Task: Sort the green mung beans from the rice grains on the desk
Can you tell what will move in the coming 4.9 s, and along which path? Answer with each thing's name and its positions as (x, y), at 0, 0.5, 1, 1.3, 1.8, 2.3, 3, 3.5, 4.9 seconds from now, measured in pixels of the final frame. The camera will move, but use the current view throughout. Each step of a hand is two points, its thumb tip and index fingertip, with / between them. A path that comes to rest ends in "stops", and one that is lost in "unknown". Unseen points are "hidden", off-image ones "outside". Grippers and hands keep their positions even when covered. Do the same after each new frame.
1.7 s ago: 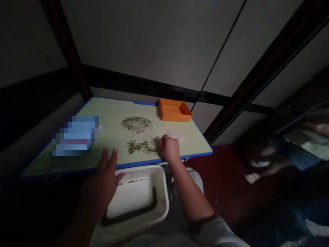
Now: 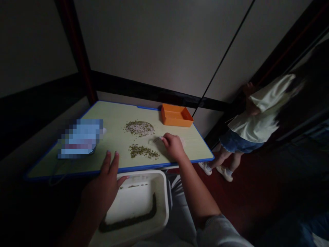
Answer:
small clear plastic scraper: (157, 139) (165, 151) (170, 148) (168, 148) (175, 142) (164, 145) (165, 149) (166, 151) (162, 154)
right hand: (161, 138)/(161, 142) (167, 151)/(167, 156) (173, 148)/(172, 152) (171, 148)/(170, 152) (179, 140)/(178, 144) (168, 144)/(167, 147) (168, 148)/(167, 152) (168, 150)/(167, 153) (164, 152)/(163, 155)

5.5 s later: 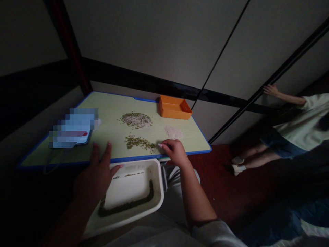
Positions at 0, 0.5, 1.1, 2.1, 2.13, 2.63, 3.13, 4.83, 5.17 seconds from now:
small clear plastic scraper: (156, 146) (155, 146) (156, 145) (157, 145) (157, 145) (153, 148) (159, 152) (140, 184) (139, 183)
right hand: (159, 145)/(158, 148) (158, 145)/(158, 149) (157, 144)/(158, 148) (158, 144)/(159, 147) (158, 144)/(158, 148) (154, 146)/(155, 150) (159, 151)/(163, 159) (144, 182)/(152, 188) (143, 180)/(151, 187)

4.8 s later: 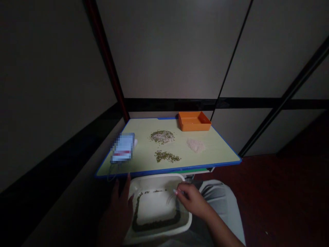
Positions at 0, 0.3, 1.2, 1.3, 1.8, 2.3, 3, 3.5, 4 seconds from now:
right hand: (174, 192)/(182, 199) (173, 191)/(181, 198) (171, 196)/(173, 195) (171, 196)/(174, 195) (172, 199)/(175, 198) stops

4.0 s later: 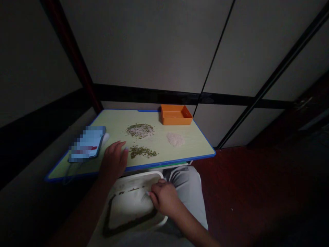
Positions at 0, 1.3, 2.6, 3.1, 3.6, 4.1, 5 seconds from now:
small clear plastic scraper: (146, 196) (147, 178) (143, 184) (151, 178) (161, 154) stops
left hand: (126, 149)/(126, 144) (137, 142)/(136, 135) (133, 141)/(134, 139) (135, 142)/(135, 138) (133, 140)/(135, 137) stops
right hand: (149, 196)/(152, 194) (147, 178)/(151, 178) (148, 183)/(151, 190) (154, 178)/(157, 184) (163, 152)/(166, 158) (163, 154)/(165, 158) (160, 153)/(162, 156)

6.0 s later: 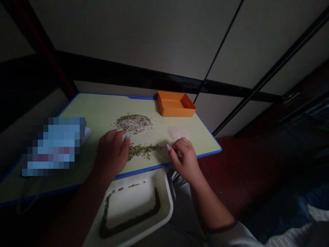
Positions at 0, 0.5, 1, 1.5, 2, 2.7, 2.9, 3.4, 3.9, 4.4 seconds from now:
small clear plastic scraper: (163, 150) (158, 155) (167, 150) (174, 140) (162, 149) (175, 140) (173, 141) (167, 143) stops
right hand: (165, 148)/(168, 155) (161, 154)/(164, 162) (171, 148)/(172, 155) (177, 137)/(177, 144) (166, 147)/(169, 153) (179, 139)/(179, 145) (177, 138)/(178, 145) (170, 142)/(174, 148) stops

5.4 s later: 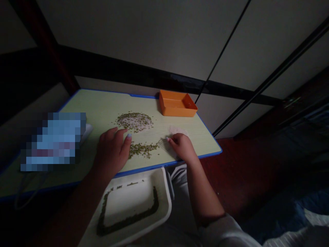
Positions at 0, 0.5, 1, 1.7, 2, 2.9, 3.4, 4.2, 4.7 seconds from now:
small clear plastic scraper: (164, 141) (158, 142) (164, 144) (162, 147) (159, 149) (155, 156) (160, 152) (167, 145) (168, 147)
right hand: (167, 139)/(170, 147) (162, 141)/(166, 147) (167, 142)/(172, 147) (164, 146)/(170, 151) (161, 147)/(168, 152) (157, 153)/(166, 158) (162, 150)/(169, 156) (170, 142)/(176, 149) (172, 143)/(178, 150)

